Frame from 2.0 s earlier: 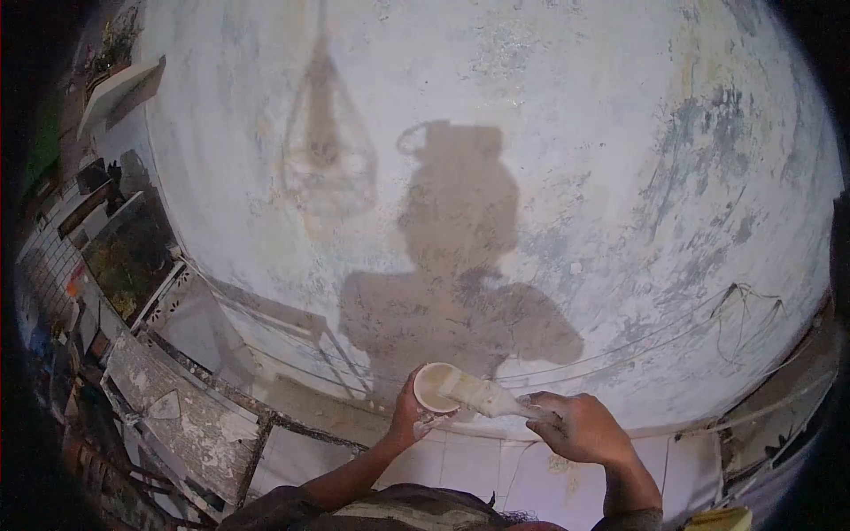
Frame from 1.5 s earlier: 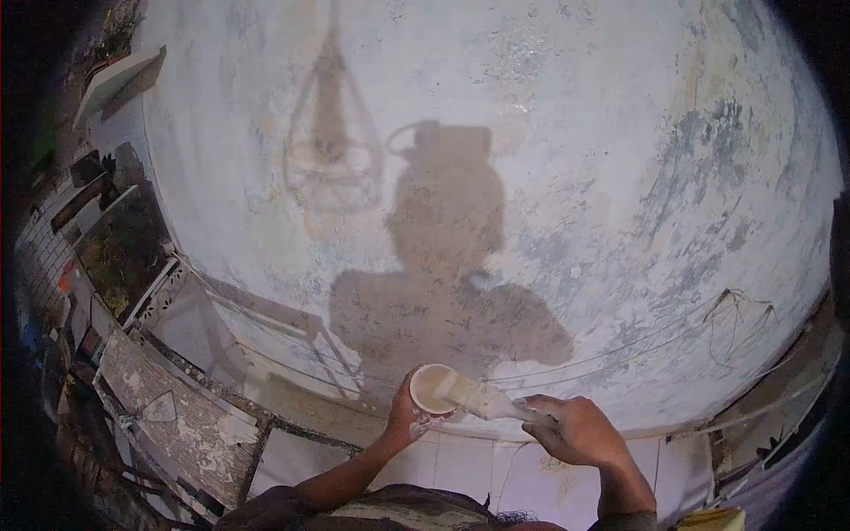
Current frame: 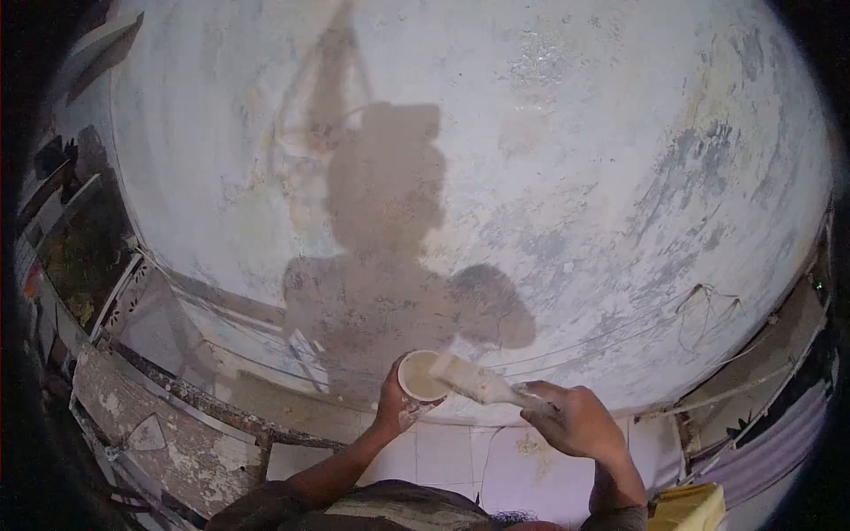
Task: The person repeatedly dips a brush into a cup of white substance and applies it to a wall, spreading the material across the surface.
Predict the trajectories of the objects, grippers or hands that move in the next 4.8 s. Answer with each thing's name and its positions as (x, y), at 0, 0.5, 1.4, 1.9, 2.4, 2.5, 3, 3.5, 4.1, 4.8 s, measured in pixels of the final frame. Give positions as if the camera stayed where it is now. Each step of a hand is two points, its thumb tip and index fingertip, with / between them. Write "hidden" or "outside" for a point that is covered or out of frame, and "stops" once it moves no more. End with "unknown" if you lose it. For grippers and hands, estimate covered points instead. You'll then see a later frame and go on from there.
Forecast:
small round paint cup: (424, 377) (422, 374) (407, 369) (417, 369) (421, 371) (418, 372) (409, 374) (420, 369) (419, 364) (406, 368)
wide paintbrush: (486, 386) (538, 297) (605, 180) (514, 330) (568, 258) (617, 191) (630, 19) (641, 34) (590, 132) (620, 35)
left hand: (444, 400)/(416, 358) (436, 397)/(413, 356) (415, 384)/(399, 351) (421, 379)/(411, 350) (426, 391)/(413, 353) (428, 394)/(412, 355) (416, 383)/(400, 354) (432, 386)/(414, 353) (438, 388)/(414, 348) (424, 389)/(398, 352)
right hand: (527, 417)/(527, 393) (583, 350)/(589, 332) (643, 235)/(647, 236) (561, 355)/(570, 343) (612, 296)/(614, 302) (656, 239)/(658, 252) (664, 55)/(660, 44) (686, 43)/(682, 36) (637, 157)/(636, 159) (642, 70)/(645, 58)

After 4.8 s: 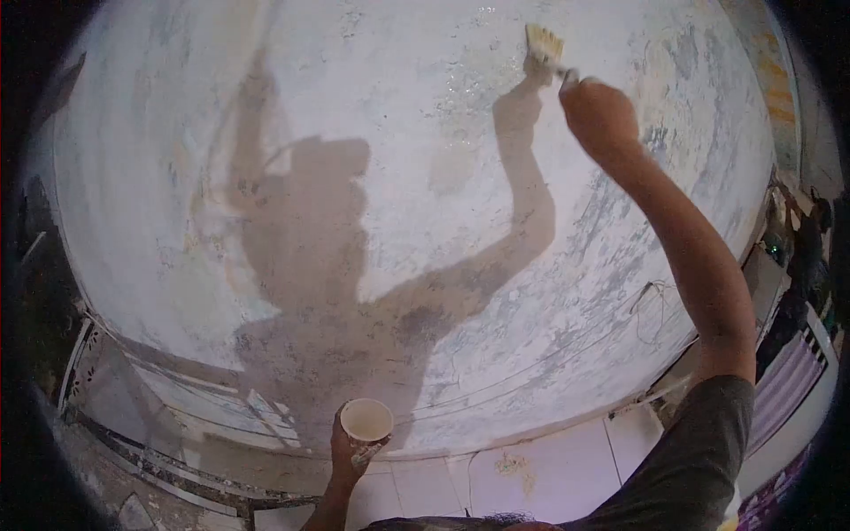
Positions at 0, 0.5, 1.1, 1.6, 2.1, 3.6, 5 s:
small round paint cup: (367, 421) (378, 421) (374, 422) (368, 422) (356, 424) (366, 432) (394, 440)
wide paintbrush: (551, 57) (550, 61) (510, 136) (513, 7) (442, 139) (477, 117) (450, 427)
left hand: (389, 439)/(356, 406) (401, 442)/(369, 406) (395, 442)/(364, 408) (392, 441)/(357, 407) (381, 445)/(348, 410) (391, 454)/(355, 415) (415, 462)/(383, 419)
right hand: (575, 92)/(577, 78) (603, 56)/(595, 51) (548, 177)/(544, 166) (570, 16)/(558, 7) (480, 169)/(483, 169) (536, 117)/(523, 113) (503, 435)/(512, 425)

